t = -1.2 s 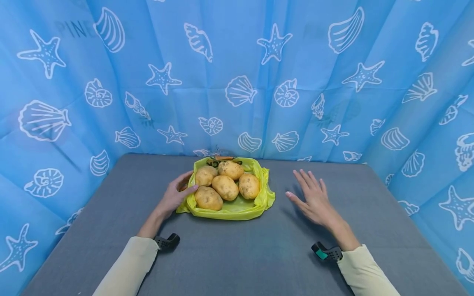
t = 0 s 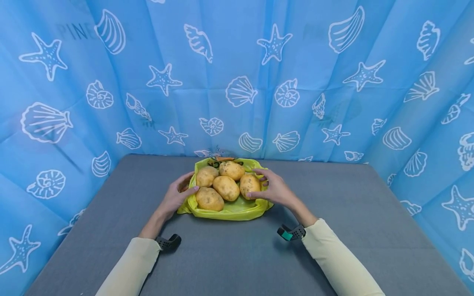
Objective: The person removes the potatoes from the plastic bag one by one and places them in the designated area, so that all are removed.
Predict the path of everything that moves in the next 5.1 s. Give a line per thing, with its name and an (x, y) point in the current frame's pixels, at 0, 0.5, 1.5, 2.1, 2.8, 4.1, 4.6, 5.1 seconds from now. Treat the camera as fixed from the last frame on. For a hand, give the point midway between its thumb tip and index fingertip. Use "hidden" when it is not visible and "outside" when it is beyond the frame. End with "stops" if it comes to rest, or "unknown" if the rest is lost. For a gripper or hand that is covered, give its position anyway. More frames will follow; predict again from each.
small round yellow potato: (250, 186) (250, 186) (272, 174) (293, 173) (291, 176) stops
right hand: (255, 182) (250, 185) (275, 171) (297, 170) (297, 174) stops

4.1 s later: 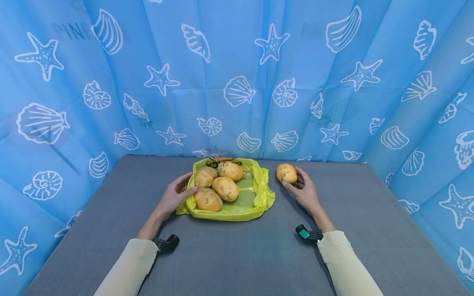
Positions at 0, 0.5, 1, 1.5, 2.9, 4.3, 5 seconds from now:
right hand: (295, 174) (295, 175) (295, 175) (300, 171) (251, 175) (233, 191) (230, 192)

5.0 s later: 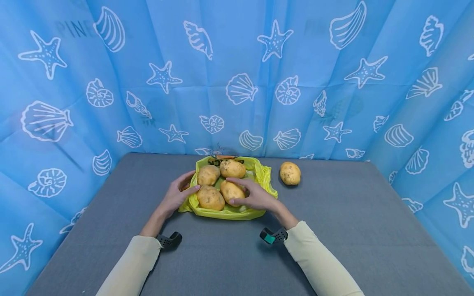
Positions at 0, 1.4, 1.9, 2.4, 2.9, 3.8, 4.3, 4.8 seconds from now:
smooth oval yellow potato: (233, 192) (280, 166) (308, 161) (319, 165) (311, 173) stops
right hand: (233, 190) (283, 165) (313, 158) (325, 159) (318, 168) stops

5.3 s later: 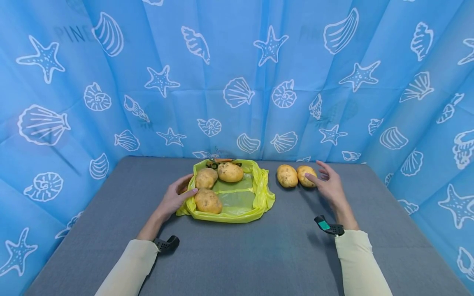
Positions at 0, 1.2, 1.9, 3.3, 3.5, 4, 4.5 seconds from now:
right hand: (317, 167) (290, 165) (261, 179) (209, 201) (209, 200) (209, 200) (215, 196)

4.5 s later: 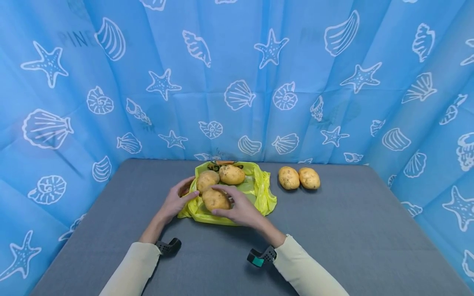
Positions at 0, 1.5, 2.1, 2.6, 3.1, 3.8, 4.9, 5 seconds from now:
large brownish potato: (216, 200) (253, 171) (278, 168) (310, 167) (329, 169) (330, 177) stops
right hand: (216, 198) (257, 169) (282, 165) (315, 163) (335, 163) (338, 170) stops

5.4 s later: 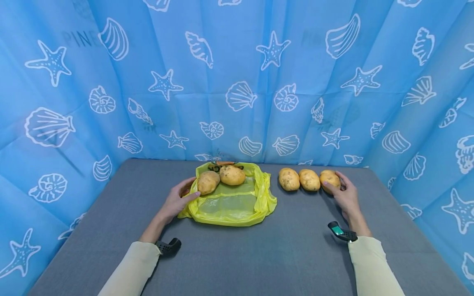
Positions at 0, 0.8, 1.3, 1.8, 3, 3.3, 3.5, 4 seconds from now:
right hand: (336, 175) (337, 169) (332, 163) (310, 162) (243, 166) (237, 167) stops

